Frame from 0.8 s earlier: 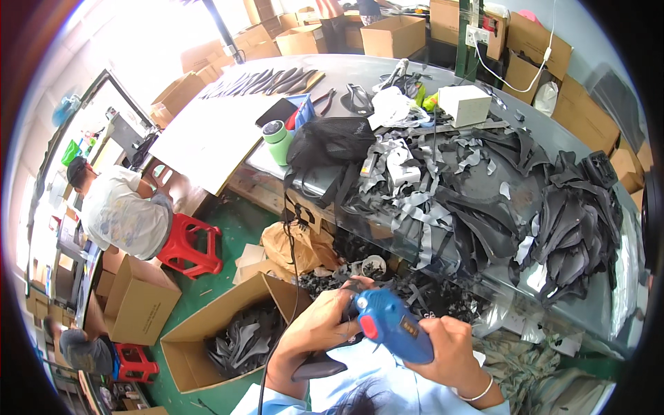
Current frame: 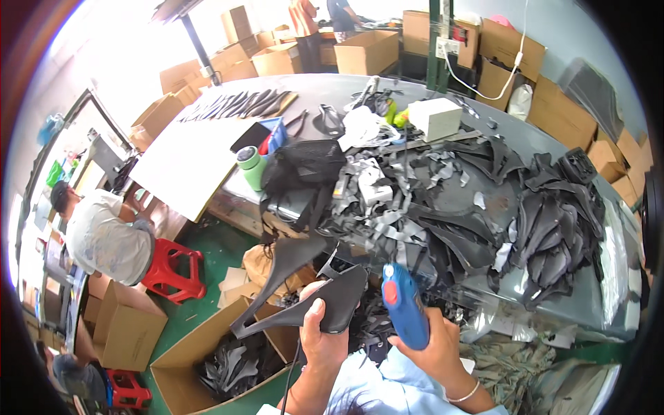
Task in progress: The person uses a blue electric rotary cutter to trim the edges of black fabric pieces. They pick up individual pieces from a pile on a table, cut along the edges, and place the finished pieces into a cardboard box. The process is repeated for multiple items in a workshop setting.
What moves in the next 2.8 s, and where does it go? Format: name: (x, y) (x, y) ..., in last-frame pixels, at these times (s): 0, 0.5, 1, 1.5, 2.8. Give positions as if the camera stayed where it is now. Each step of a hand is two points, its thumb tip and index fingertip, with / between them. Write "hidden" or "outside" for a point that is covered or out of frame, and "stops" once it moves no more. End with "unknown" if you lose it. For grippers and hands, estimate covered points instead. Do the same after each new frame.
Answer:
blue electric rotary cutter: (405, 306) (389, 322) (382, 331) (435, 299) (431, 314)
black U-shaped fabric piece: (327, 298) (315, 311) (300, 310) (369, 350) hidden
left hand: (317, 304)/(322, 283) (308, 317)/(313, 292) (324, 315)/(328, 296) (354, 350)/(361, 352) (437, 227)/(440, 211)
right hand: (390, 341)/(418, 316) (386, 353)/(408, 328) (391, 355)/(405, 333) (418, 332)/(438, 314) (417, 340)/(442, 325)

